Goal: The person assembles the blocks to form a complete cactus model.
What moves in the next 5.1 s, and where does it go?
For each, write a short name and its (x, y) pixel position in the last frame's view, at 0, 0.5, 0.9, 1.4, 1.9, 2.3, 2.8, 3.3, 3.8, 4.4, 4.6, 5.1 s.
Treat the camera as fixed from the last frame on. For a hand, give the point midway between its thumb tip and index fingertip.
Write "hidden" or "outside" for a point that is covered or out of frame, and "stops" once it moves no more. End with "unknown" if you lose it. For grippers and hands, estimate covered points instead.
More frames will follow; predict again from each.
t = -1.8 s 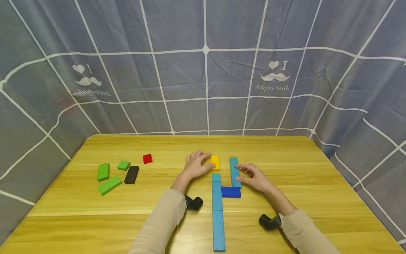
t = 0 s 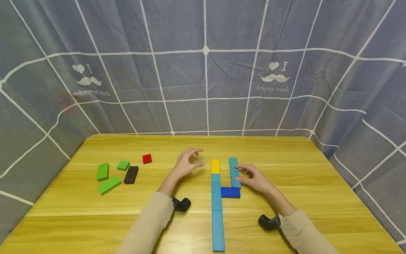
black rectangular block: (131, 175) (131, 175) (131, 175) (132, 175) (134, 174) (158, 163) (191, 155) (205, 152) (209, 151) (210, 152) (212, 151) (217, 152)
left hand: (202, 157) (159, 162) (133, 171) (129, 175) (132, 174) (156, 163) (189, 156) (203, 153) (207, 152) (205, 149) (207, 149) (213, 150)

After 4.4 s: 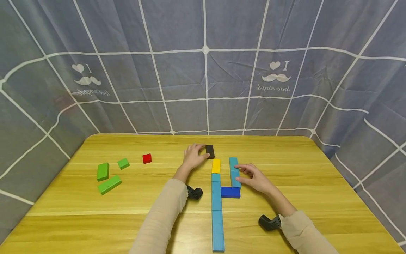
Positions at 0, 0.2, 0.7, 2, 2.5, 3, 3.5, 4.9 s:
small red square block: (147, 159) (147, 159) (147, 159) (147, 159) (147, 159) (147, 159) (147, 159) (192, 146)
left hand: (205, 149) (207, 149) (213, 149) (211, 151) (206, 149) (170, 147) (144, 156) (189, 146)

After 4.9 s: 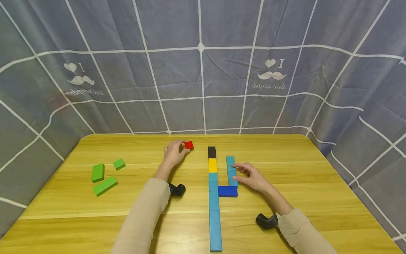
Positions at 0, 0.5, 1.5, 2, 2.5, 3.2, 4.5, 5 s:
small red square block: (189, 145) (199, 144) (203, 145) (209, 143) stops
left hand: (186, 146) (196, 144) (202, 145) (208, 145) (211, 146) (210, 147) (183, 145) (139, 163)

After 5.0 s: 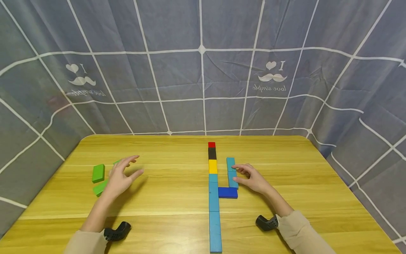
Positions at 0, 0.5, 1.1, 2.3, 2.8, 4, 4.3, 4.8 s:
green rectangular block: (101, 188) (101, 188) (106, 185) (189, 173) (199, 174) stops
left hand: (139, 164) (100, 186) (97, 190) (183, 175) (193, 175) (195, 175) (184, 169) (122, 161)

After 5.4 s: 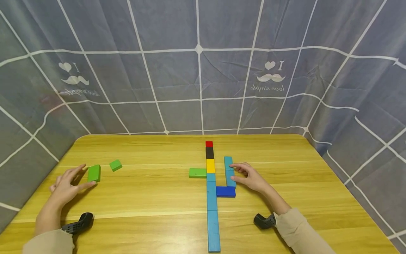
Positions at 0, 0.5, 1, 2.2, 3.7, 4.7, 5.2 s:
green rectangular block: (94, 174) (94, 173) (97, 167) (188, 157) (192, 160) stops
left hand: (86, 172) (87, 174) (93, 169) (184, 157) (188, 157) (171, 150) (124, 157)

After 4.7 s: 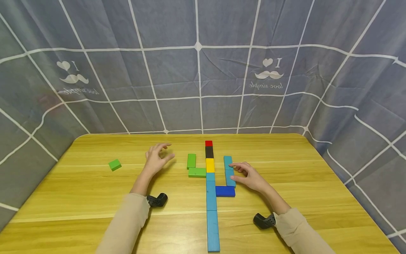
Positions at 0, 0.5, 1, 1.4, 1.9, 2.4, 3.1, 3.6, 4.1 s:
small green square block: (115, 164) (115, 164) (115, 165) (121, 162) (158, 151) (181, 148) (191, 149) (192, 150) hidden
left hand: (170, 150) (122, 157) (109, 165) (116, 162) (153, 151) (177, 148) (187, 148) (187, 147) unknown

